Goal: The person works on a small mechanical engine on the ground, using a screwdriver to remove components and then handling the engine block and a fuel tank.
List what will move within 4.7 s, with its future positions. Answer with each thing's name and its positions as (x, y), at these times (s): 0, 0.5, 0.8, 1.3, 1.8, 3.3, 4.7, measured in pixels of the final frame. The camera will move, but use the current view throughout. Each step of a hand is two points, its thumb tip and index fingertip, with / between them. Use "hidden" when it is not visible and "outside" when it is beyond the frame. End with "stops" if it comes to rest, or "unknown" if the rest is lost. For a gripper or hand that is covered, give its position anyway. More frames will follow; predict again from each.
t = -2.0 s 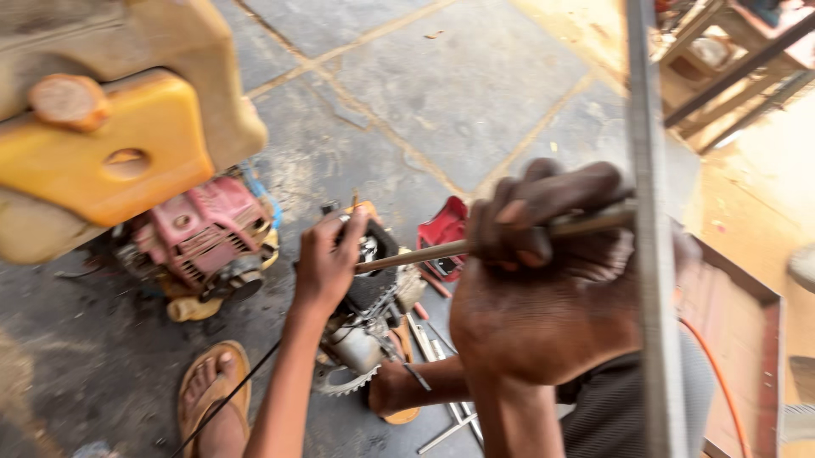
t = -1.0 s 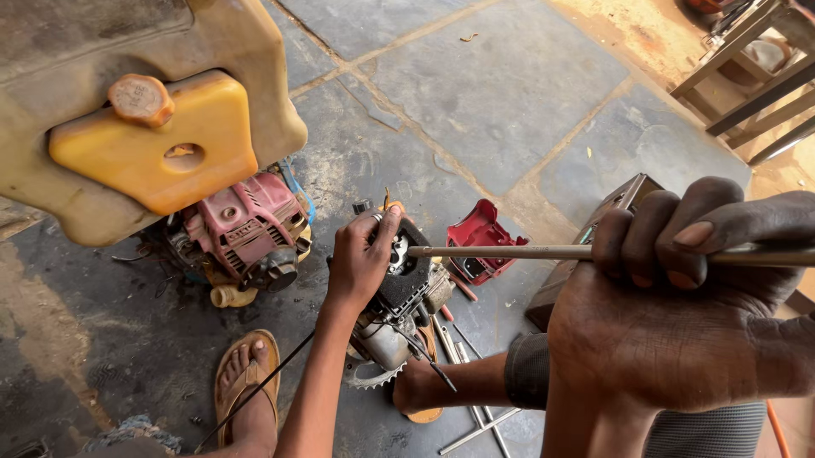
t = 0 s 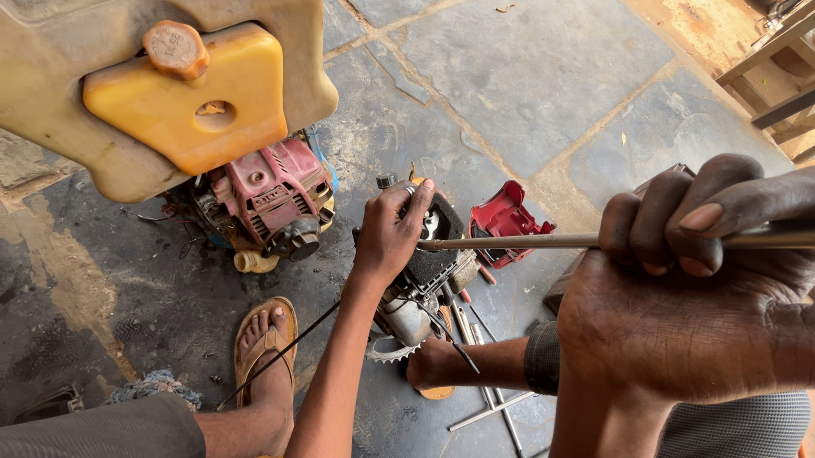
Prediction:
T-handle socket wrench: (624, 240) (621, 239) (609, 236) (623, 231) (623, 237) (612, 229) (611, 240)
right hand: outside/(688, 265) outside/(689, 255) outside/(667, 256) outside/(667, 248) outside/(697, 273) outside/(679, 265) (784, 253)/(699, 290)

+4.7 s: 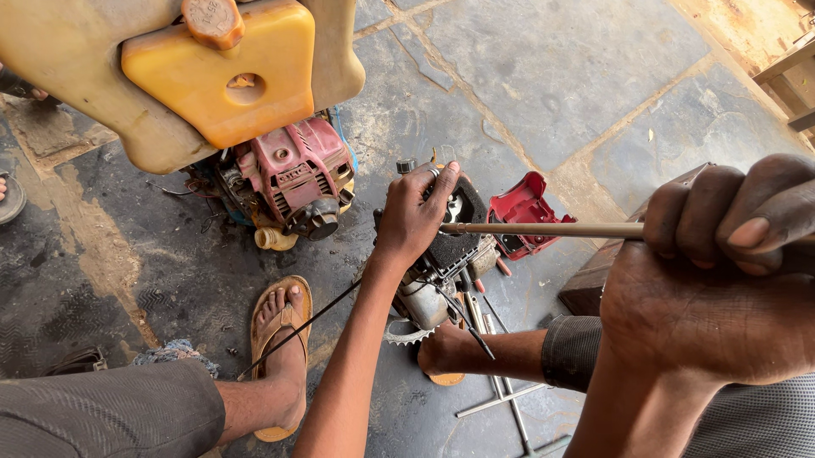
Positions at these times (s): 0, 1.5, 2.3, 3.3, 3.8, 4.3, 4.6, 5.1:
T-handle socket wrench: (637, 230) (626, 223) (686, 177) (588, 337) (552, 398) stops
small engine block: (433, 274) (432, 276) (432, 275) (447, 267) (454, 263) (448, 264) (441, 267) (420, 264)
black air filter housing: (455, 225) (455, 225) (455, 225) (455, 225) (455, 225) (455, 225) (455, 225) (473, 231)
left hand: (453, 165)/(459, 185) (451, 168)/(458, 185) (452, 184)/(458, 179) (478, 224)/(466, 213) (464, 185)/(468, 179) (430, 170)/(460, 173) (404, 158)/(432, 140) (404, 149)/(449, 147)
right hand: outside/(732, 278) outside/(732, 233) (426, 343)/(432, 344) (434, 353)/(429, 347) (432, 357)/(425, 347) (550, 283)/(545, 272) (556, 248)/(520, 164) (497, 265)/(429, 209)

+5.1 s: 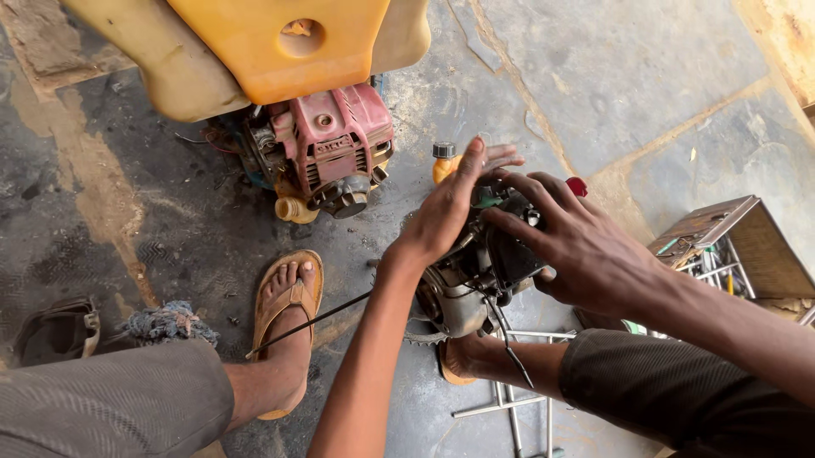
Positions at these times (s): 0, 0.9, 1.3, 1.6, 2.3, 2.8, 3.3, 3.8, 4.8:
small engine block: (461, 274) (458, 270) (462, 270) (464, 270) (466, 258) (462, 242) (484, 242) (442, 262) (446, 271)
black air filter housing: (517, 242) (533, 238) (572, 214) (585, 222) (591, 270) (561, 282) (559, 296) stops
carburetor with throttle cable: hidden (498, 222) (498, 222) (498, 222) (498, 222) (498, 222) (498, 222) (475, 241) (488, 240)
left hand: (469, 142)/(510, 145) (478, 191)/(494, 174) (479, 193)/(496, 175) (473, 193)/(491, 177) (450, 177)/(462, 170) (433, 181)/(436, 174) (455, 182)/(470, 168) (447, 193)/(469, 174) (457, 192)/(475, 177)
right hand: (542, 285)/(477, 212) (544, 289)/(495, 208) (574, 277)/(549, 187) (588, 282)/(555, 198) (595, 307)/(571, 240) (565, 307)/(561, 259) (572, 282)/(562, 245) (484, 274)/(451, 197) (489, 270)/(468, 195)

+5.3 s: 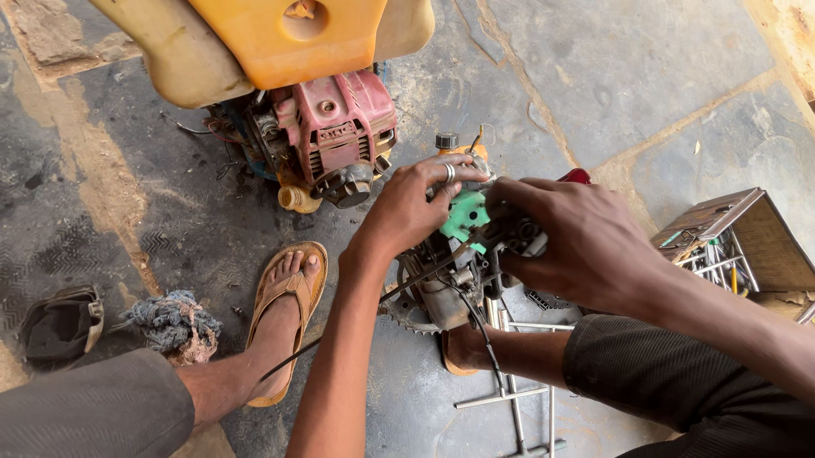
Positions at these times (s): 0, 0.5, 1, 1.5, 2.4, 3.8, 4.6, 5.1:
small engine block: (450, 261) (469, 256) (478, 256) (491, 253) (462, 259) (487, 234) (498, 211) (435, 262)
carburetor with throttle cable: (516, 232) outside (678, 312) hidden hidden hidden hidden hidden
left hand: (459, 188)/(483, 175) (459, 188)/(481, 176) (478, 198)/(478, 180) (489, 270)/(481, 181) (411, 188)/(432, 163) (424, 233)/(435, 249) (456, 220)/(433, 234) (408, 278)/(384, 271)
right hand: (495, 263)/(480, 204) (613, 244)/(616, 209) (462, 296)/(460, 302) (462, 292)/(450, 301) (547, 262)/(526, 178) (516, 200)/(528, 160) (560, 153)/(541, 143) (500, 198)/(467, 217)

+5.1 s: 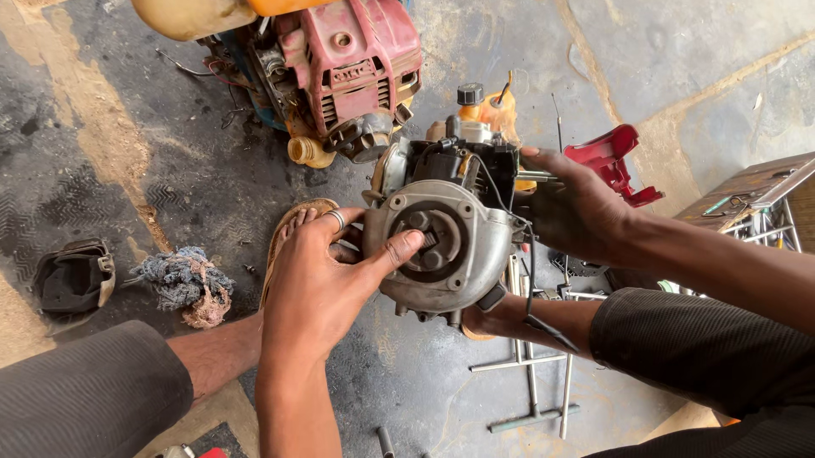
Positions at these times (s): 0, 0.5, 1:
small engine block: (448, 223) (471, 221) (472, 215)
left hand: (419, 239)/(390, 231) (482, 221)/(419, 203) (473, 194)/(414, 194)
right hand: (529, 149)/(485, 173) (521, 173)/(495, 211) (481, 307)/(455, 153)

